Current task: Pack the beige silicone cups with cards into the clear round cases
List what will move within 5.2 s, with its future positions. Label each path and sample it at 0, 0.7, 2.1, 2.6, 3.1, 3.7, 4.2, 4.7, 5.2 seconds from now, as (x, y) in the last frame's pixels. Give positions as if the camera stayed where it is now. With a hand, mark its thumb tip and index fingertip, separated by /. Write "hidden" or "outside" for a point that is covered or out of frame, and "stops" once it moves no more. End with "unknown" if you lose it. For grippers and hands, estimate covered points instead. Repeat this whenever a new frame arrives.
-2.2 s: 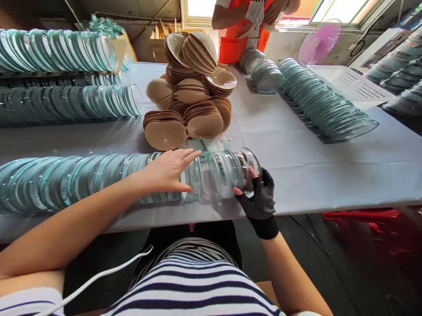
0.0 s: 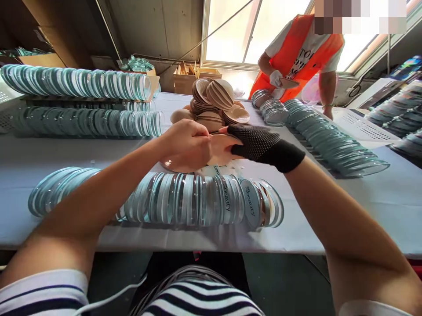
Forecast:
beige silicone cup pair: (203, 154) (208, 190) (204, 188) (201, 157) (173, 168) (199, 173) (215, 169) (274, 182) (283, 193)
white printed card: hidden hidden hidden hidden hidden (224, 178) (228, 182) (276, 192) (289, 204)
left hand: (206, 139)/(206, 144) (224, 182)/(229, 189) unknown

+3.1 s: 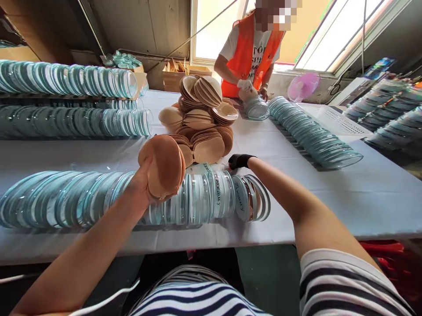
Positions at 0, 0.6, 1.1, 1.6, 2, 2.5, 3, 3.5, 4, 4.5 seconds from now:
beige silicone cup pair: (162, 167) (186, 172) (202, 168) (262, 178) (273, 189) (261, 224) (251, 211) (252, 215) (247, 213) (249, 213)
white printed card: hidden (211, 174) (215, 178) (262, 186) (274, 197) (248, 228) hidden hidden hidden hidden
clear round case: hidden hidden hidden (234, 198) (238, 200) (238, 199) (244, 212) stops
left hand: (153, 155)/(168, 158) (173, 151)/(198, 154) (202, 169)/(199, 158) (219, 205)/(228, 195) (230, 210)/(234, 193) (244, 212)/(235, 202) (247, 226)/(254, 182) (257, 229)/(253, 191) (249, 226)/(252, 191) (249, 226)/(254, 195)
right hand: (231, 169)/(232, 167) (210, 149)/(208, 150) (218, 185)/(225, 160) (273, 191)/(273, 184) (283, 200)/(284, 195) (267, 238)/(276, 222) (257, 218)/(254, 203) (254, 220)/(255, 213) (249, 221)/(247, 219) (245, 223)/(243, 217)

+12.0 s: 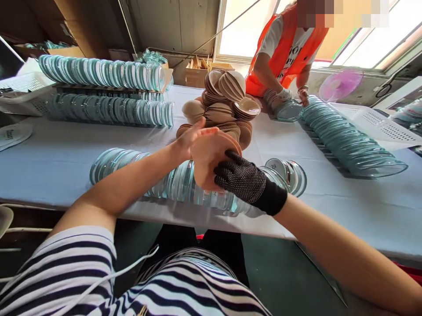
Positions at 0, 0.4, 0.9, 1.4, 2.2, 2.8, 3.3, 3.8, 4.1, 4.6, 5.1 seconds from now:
beige silicone cup pair: (213, 159) (180, 143) (187, 151) (221, 169) (275, 156) (275, 196) (266, 207) (249, 182) (246, 179) (245, 182) (248, 184)
white printed card: hidden hidden (221, 144) (214, 164) (266, 160) (264, 193) (256, 207) hidden hidden hidden hidden
left hand: (211, 119)/(221, 131) (174, 126)/(186, 126) (175, 137)/(183, 134) (208, 148)/(210, 147) (238, 173)/(242, 170) (248, 191)/(247, 188) (247, 183)/(249, 172) (243, 193)/(248, 163) (241, 191)/(245, 160) (242, 194)/(247, 162) (242, 193)/(251, 171)
right hand: (219, 173)/(213, 177) (231, 143)/(230, 136) (229, 130)/(225, 131) (206, 139)/(205, 129) (285, 170)/(285, 156) (284, 213)/(291, 197) (271, 223)/(280, 207) (253, 195)/(254, 182) (247, 190)/(255, 182) (250, 192)/(249, 190) (248, 199)/(247, 196)

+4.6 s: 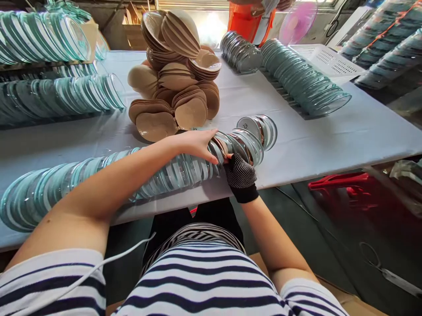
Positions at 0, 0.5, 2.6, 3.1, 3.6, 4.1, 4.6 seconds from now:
beige silicone cup pair: (174, 121) (174, 121) (174, 120) (163, 108) (175, 143) (174, 157) (161, 172)
left hand: (218, 163)/(218, 129) (218, 162)/(223, 137) (193, 181)/(199, 145) (161, 108)/(164, 111) (171, 121)/(171, 130) (172, 143)/(176, 151) (186, 136)/(191, 142)
right hand: (227, 159)/(226, 157) (226, 166)/(225, 164) (171, 98)/(176, 95) unknown

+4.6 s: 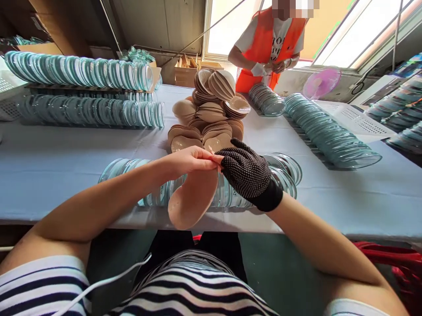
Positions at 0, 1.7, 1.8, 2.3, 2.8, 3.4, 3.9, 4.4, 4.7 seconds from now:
beige silicone cup pair: (196, 191) (199, 179) (199, 177) (177, 151) (186, 161) (209, 166) (211, 157) (299, 176) (291, 194)
white printed card: hidden hidden hidden hidden hidden (192, 128) (209, 160) (292, 174) (284, 194)
left hand: (222, 167)/(222, 172) (213, 153)/(206, 157) (210, 148)/(206, 155) (182, 152)/(186, 149) (187, 156)/(192, 157) (189, 144)/(209, 147) (209, 156)/(205, 148) (244, 180)/(249, 181) (245, 184)/(249, 186)
right hand: (223, 164)/(212, 160) (196, 205)/(184, 206) (200, 200)/(192, 201) (243, 145)/(241, 135) (236, 155)/(238, 156) (216, 123)/(204, 123) (239, 184)/(244, 153) (301, 186)/(310, 172) (302, 207)/(311, 196)

